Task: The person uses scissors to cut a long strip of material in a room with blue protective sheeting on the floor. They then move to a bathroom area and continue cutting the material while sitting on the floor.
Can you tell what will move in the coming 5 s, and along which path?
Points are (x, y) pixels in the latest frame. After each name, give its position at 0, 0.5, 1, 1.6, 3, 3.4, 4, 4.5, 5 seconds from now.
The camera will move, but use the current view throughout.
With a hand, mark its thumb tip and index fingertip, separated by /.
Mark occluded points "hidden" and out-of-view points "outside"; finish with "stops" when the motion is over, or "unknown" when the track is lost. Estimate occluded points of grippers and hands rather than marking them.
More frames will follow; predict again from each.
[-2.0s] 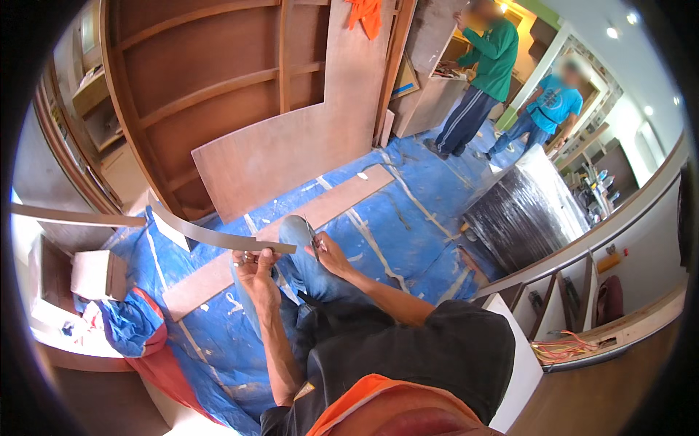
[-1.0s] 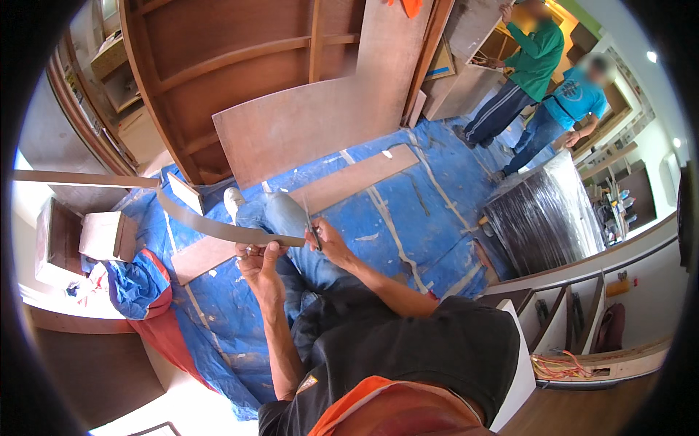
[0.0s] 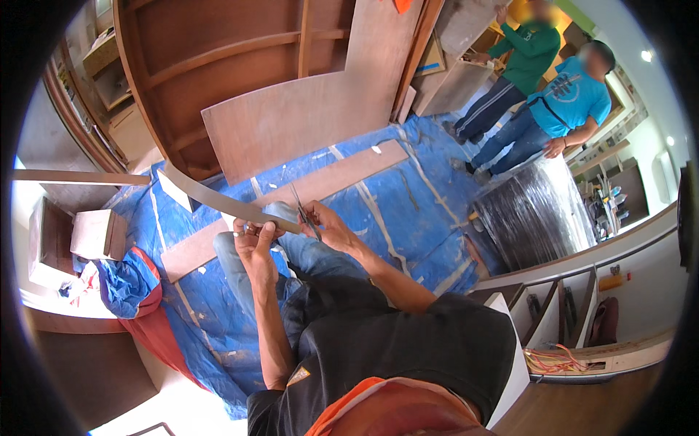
long grey-brown laminate strip: (222, 203) (215, 205) (218, 202) (246, 195) (258, 196) (263, 201) (271, 203) stops
dark-handled scissors: (303, 211) (298, 213) (301, 226) (309, 226) (312, 222) (313, 225) stops
left hand: (270, 224)/(255, 214) (263, 225)/(249, 213) (257, 221)/(243, 207) (270, 215)/(255, 201) (278, 216)/(268, 203) (278, 216)/(266, 204) (283, 218)/(269, 201) (284, 219)/(267, 200) (288, 223)/(272, 204)
right hand: (298, 227)/(301, 221) (296, 231)/(297, 220) (297, 241)/(299, 225) (310, 245)/(315, 216) (315, 245)/(325, 219) (318, 245)/(328, 219) (318, 248)/(331, 227) stops

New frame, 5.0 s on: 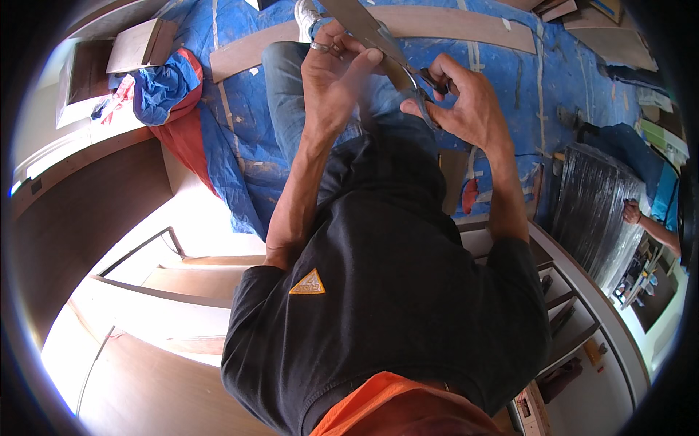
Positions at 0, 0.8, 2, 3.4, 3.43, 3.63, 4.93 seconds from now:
dark-handled scissors: (413, 78) (424, 84) (411, 79) (409, 87) (409, 87) (410, 81) (434, 87)
left hand: (377, 56)/(361, 22) (385, 61)/(372, 25) (377, 58)/(362, 21) (381, 74)/(366, 27) (383, 72)/(367, 26) (384, 69)/(369, 22) (376, 65)/(360, 20)
right hand: (403, 110)/(439, 89) (415, 117)/(443, 87) (400, 111)/(437, 94) (398, 117)/(432, 97) (398, 116)/(431, 96) (397, 111)/(430, 94) (413, 103)/(421, 85)

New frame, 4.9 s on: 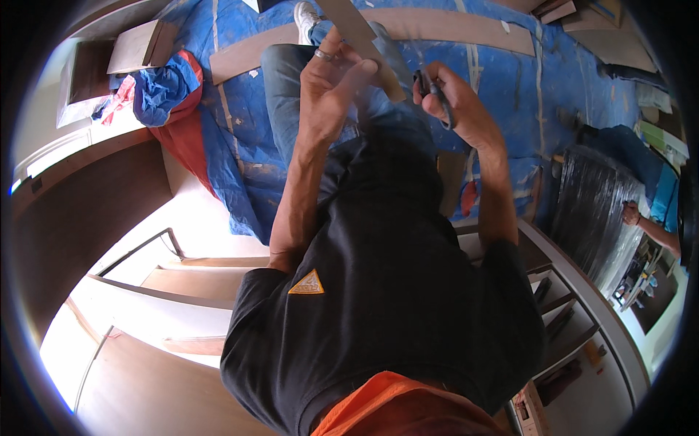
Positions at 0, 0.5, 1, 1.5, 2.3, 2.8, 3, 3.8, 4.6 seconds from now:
long grey-brown laminate strip: (356, 31) (353, 17) outside outside outside outside outside outside outside
dark-handled scissors: (430, 89) (435, 45) (480, 13) (493, 4) (501, 1) (495, 5) (479, 21) (440, 33) (442, 40)
left hand: (372, 67)/(357, 22) (369, 48)/(351, 6) outside outside outside outside outside outside outside
right hand: (409, 105)/(418, 87) (401, 70)/(415, 42) (436, 25)/(453, 6) (454, 14)/outside (441, 9)/outside (443, 12)/outside (447, 28)/(456, 12) (418, 68)/(446, 45) (417, 76)/(450, 46)

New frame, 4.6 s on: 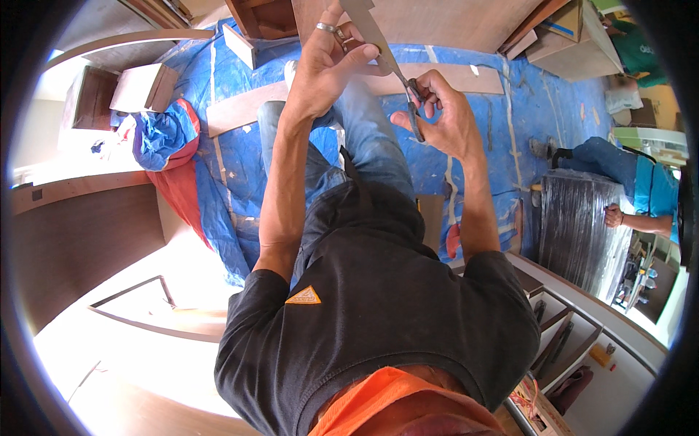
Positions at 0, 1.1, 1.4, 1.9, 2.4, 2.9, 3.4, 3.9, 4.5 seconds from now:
long grey-brown laminate strip: (364, 22) (357, 28) (359, 32) (361, 37) (357, 38) (355, 40) (354, 44) stops
dark-handled scissors: (407, 90) (405, 101) (405, 103) (403, 107) (403, 110) (400, 111) (397, 112) stops
left hand: (379, 48)/outside (372, 58)/(345, 4) (374, 65)/(348, 10) (373, 71)/(354, 19) (372, 74)/(352, 22) (372, 77)/(352, 25) (371, 85)/(354, 29) (376, 87)/(354, 33) (376, 92)/(355, 37)
right hand: (390, 122)/(415, 95) (390, 128)/(421, 121) (388, 129)/(420, 120) (389, 131)/(419, 122) (388, 133)/(418, 125) (383, 134)/(414, 123) (378, 136)/(409, 122) stops

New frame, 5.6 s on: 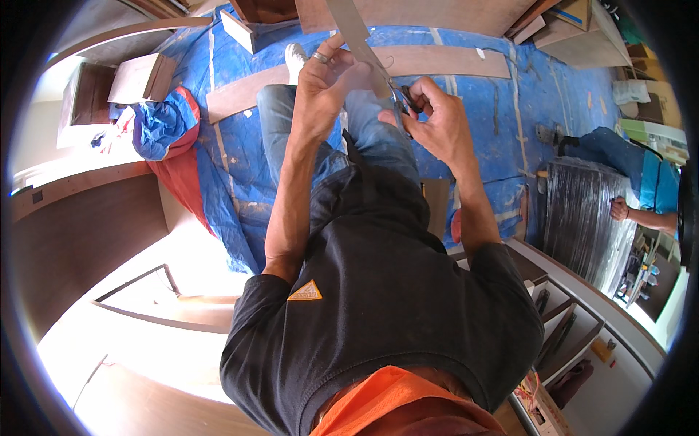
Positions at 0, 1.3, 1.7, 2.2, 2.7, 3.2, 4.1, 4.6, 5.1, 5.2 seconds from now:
long grey-brown laminate strip: (353, 31) (350, 32) (354, 35) (357, 36) (353, 42) (358, 47) (352, 48) (352, 49) (358, 51) (363, 51)
left hand: (364, 69)/(357, 35) (366, 78)/(360, 38) (370, 81)/(362, 40) (371, 88)/(362, 45) (364, 88)/(355, 39) (366, 91)/(359, 44) (360, 90)/(350, 43) (362, 90)/(352, 43) (368, 94)/(359, 46) (371, 96)/(362, 48)
right hand: (380, 120)/(414, 106) (376, 119)/(406, 109) (374, 124)/(398, 100) (373, 120)/(405, 107) (376, 138)/(404, 108) (379, 136)/(411, 108) (377, 138)/(407, 115) (375, 137)/(406, 116) (376, 136)/(410, 114) (377, 135)/(411, 112)

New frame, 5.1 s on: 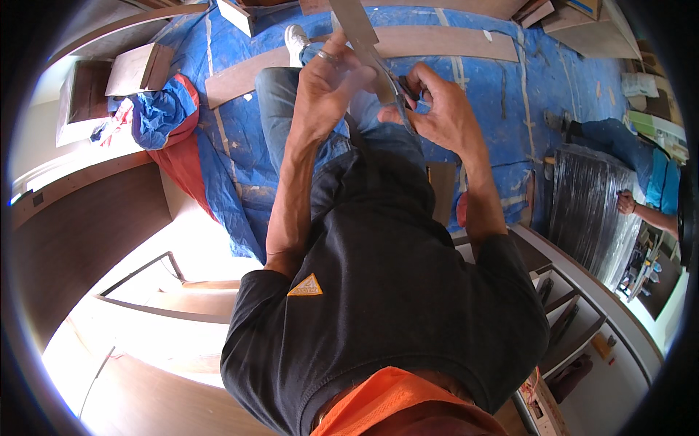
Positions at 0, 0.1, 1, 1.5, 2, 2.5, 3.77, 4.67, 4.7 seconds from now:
long grey-brown laminate strip: (358, 31) (364, 31) (361, 32) (353, 33) (366, 34) (366, 34) (352, 14) (311, 27) (308, 24)
dark-handled scissors: (398, 90) (399, 91) (396, 92) (396, 95) (400, 91) (403, 90) (397, 52) (398, 104) (398, 104)
left hand: (370, 76)/(359, 25) (373, 78)/(363, 28) (372, 81)/(363, 32) (368, 79)/(358, 29) (377, 83)/(365, 31) (379, 79)/(364, 28) (373, 75)/(368, 38) (338, 70)/(326, 43) (338, 71)/(327, 43)
right hand: (379, 120)/(415, 97) (381, 119)/(417, 95) (372, 119)/(410, 94) (371, 126)/(407, 97) (376, 124)/(404, 85) (379, 114)/(417, 96) (374, 65)/(389, 48) (391, 115)/(403, 110) (391, 112)/(404, 110)

